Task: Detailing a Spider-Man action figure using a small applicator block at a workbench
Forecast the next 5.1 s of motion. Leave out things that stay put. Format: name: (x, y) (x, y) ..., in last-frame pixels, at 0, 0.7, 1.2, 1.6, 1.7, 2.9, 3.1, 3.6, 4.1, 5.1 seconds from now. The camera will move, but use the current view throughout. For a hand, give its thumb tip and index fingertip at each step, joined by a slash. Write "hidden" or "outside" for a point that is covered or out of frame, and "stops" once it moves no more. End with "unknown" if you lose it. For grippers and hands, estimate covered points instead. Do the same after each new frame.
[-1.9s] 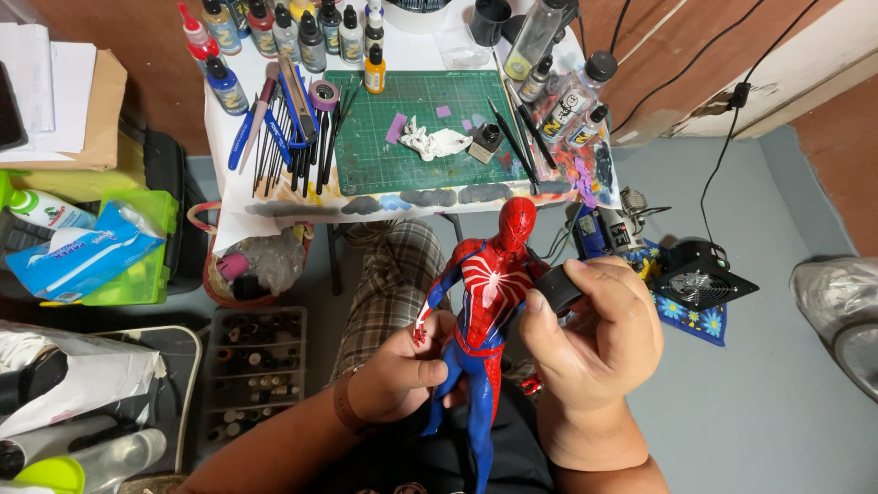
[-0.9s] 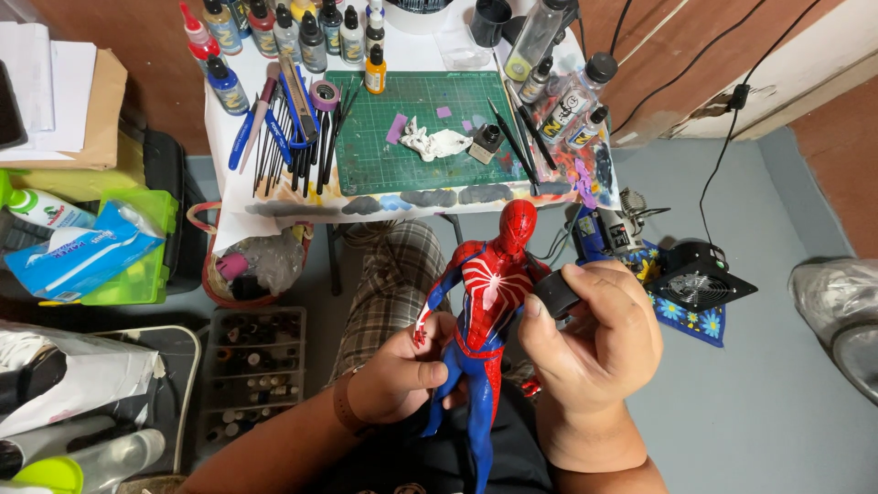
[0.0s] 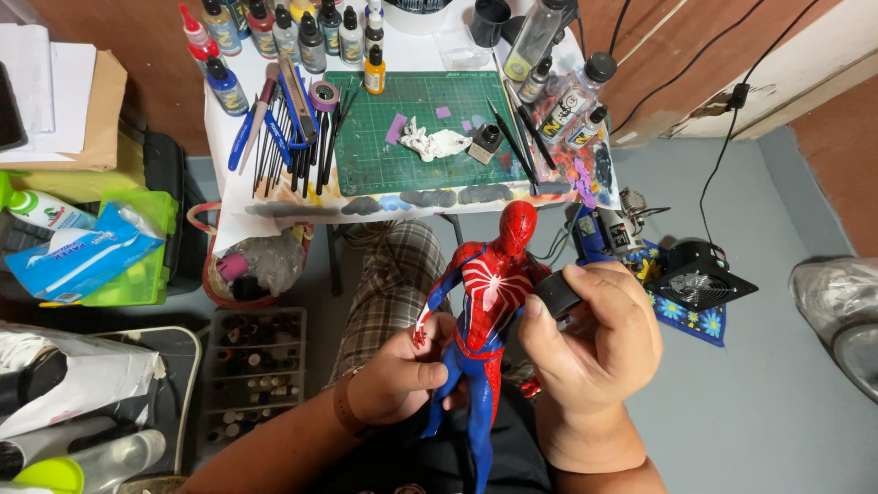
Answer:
black bottle cap with applicator brush: (556, 294) (584, 302) (577, 294) (570, 292) (569, 291) (566, 291) (568, 293) (574, 293) (576, 291) (560, 275)
left hand: (442, 375)/(465, 344) (451, 370)/(464, 342) (463, 374)/(465, 344) stops
right hand: (533, 296)/(572, 275) (559, 305)/(603, 283) (554, 296)/(595, 279) (547, 293)/(589, 276) (547, 293)/(588, 276) (542, 292)/(585, 277) (545, 294)/(586, 277) (551, 295)/(594, 277) (552, 294)/(595, 275) (536, 275)/(578, 260)

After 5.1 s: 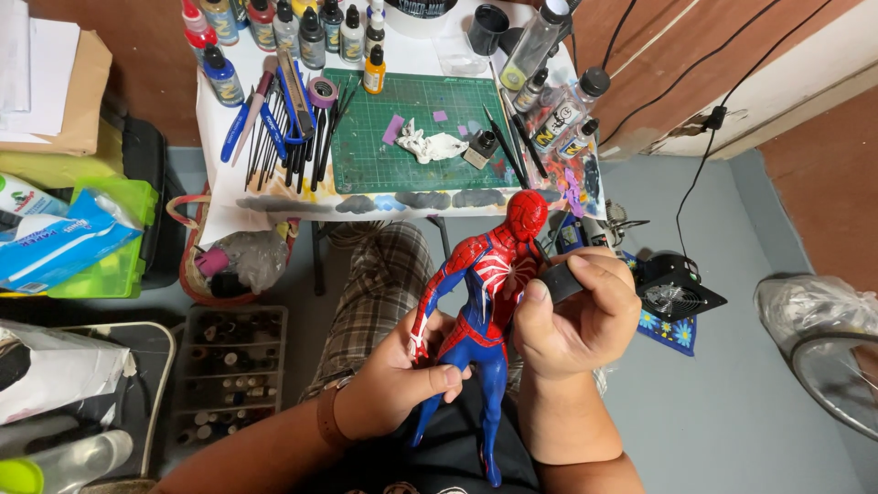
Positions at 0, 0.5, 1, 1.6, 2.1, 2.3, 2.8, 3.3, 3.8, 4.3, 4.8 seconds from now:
black bottle cap with applicator brush: (560, 283) (557, 282) (560, 285) (562, 288) (571, 294) (578, 301) (572, 306) (565, 295) stops
left hand: (461, 376)/(464, 343) (462, 375)/(466, 353) (460, 375)/(466, 342) (463, 378)/(463, 339) (465, 379)/(471, 351) (467, 378)/(476, 342) (460, 379)/(449, 331) stops
right hand: (537, 281)/(578, 268) (533, 282)/(576, 270) (536, 285)/(577, 272) (540, 288)/(580, 275) (546, 294)/(589, 280) (557, 303)/(597, 287) (546, 305)/(594, 296) (541, 294)/(588, 287) stops

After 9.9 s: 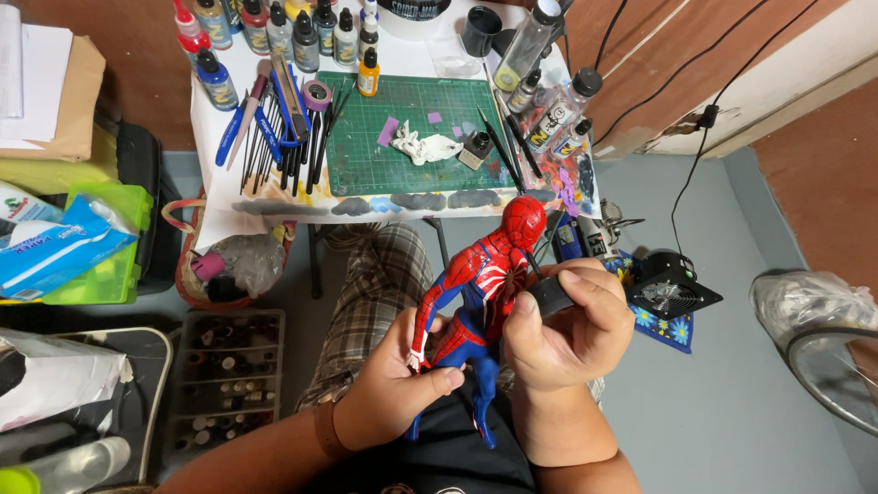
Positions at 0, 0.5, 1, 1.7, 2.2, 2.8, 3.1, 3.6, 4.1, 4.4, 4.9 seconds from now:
black bottle cap with applicator brush: (549, 295) (548, 293) (548, 294) (547, 292) (552, 294) (550, 298) (550, 298) (566, 353) (550, 331) (571, 355) (563, 341)
right hand: (524, 293)/(569, 282) (522, 290)/(568, 281) (522, 290)/(570, 281) (522, 291)/(567, 279) (527, 293)/(572, 281) (528, 294)/(570, 283) (528, 294)/(570, 284) (573, 336)/(592, 348) (536, 342)/(567, 324) (557, 368)/(596, 347) (548, 358)/(583, 333)

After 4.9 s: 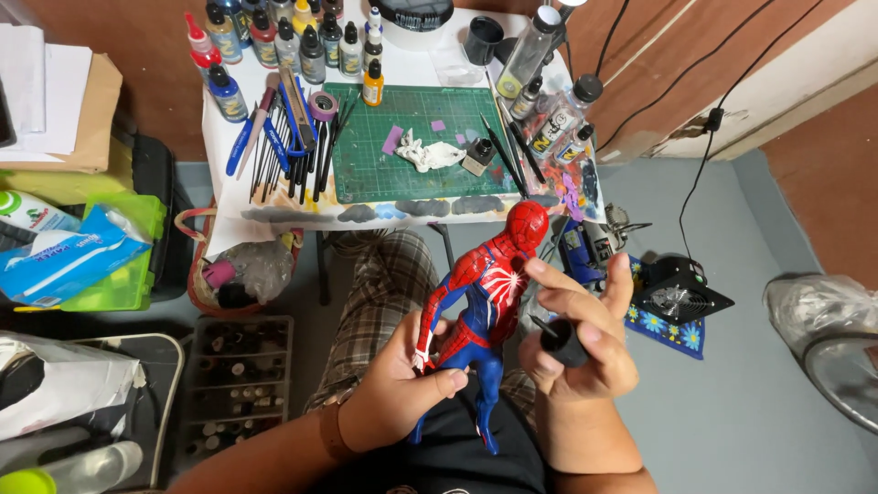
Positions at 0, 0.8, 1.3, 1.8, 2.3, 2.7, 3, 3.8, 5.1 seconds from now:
red and blue Spider-Man figure: (480, 325) (429, 285) (434, 290) (454, 305) (463, 311) (465, 313) (465, 313) (458, 308) (450, 288)
black bottle cap with applicator brush: (564, 342) (559, 179) (574, 205) (532, 282) (534, 281) (530, 280) (527, 280) (555, 298) (572, 278)
left hand: (461, 380)/(447, 331) (414, 326)/(416, 298) (416, 333)/(423, 309) (434, 352)/(436, 320) (447, 363)/(445, 339) (448, 363)/(450, 336) (448, 364)/(446, 336) (435, 342)/(441, 306) (434, 319)/(452, 293)
right hand: (549, 359)/(583, 334) (550, 182)/(573, 169) (564, 212)/(587, 195) (513, 291)/(547, 268) (516, 285)/(551, 267) (509, 286)/(546, 267) (508, 283)/(544, 267) (536, 305)/(565, 280) (552, 288)/(579, 261)

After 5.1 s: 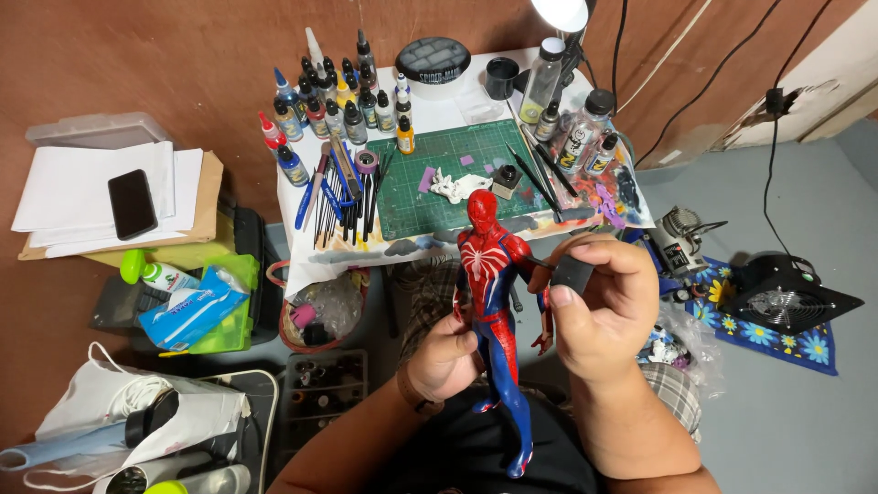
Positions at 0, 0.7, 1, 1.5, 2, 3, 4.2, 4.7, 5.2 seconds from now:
red and blue Spider-Man figure: (490, 305) (493, 313) (498, 316) (509, 320) (510, 321) (507, 321) (506, 322) (505, 321) (465, 269)
black bottle cap with applicator brush: (571, 276) (559, 274) (553, 277) (542, 280) (539, 281) (539, 275) (536, 277) (539, 274) (613, 213)
left hand: (477, 335)/(493, 309) (479, 346)/(498, 318) (483, 348)/(502, 319) (490, 352)/(507, 322) (491, 354)/(506, 321) (491, 352)/(506, 321) (490, 354)/(504, 324) (491, 352)/(507, 322) (455, 304)/(460, 275)
right hand: (551, 287)/(576, 260) (537, 282)/(566, 255) (529, 284)/(560, 258) (518, 287)/(547, 260) (515, 288)/(543, 262) (520, 281)/(548, 258) (515, 282)/(544, 259) (517, 279)/(546, 256) (599, 214)/(622, 204)

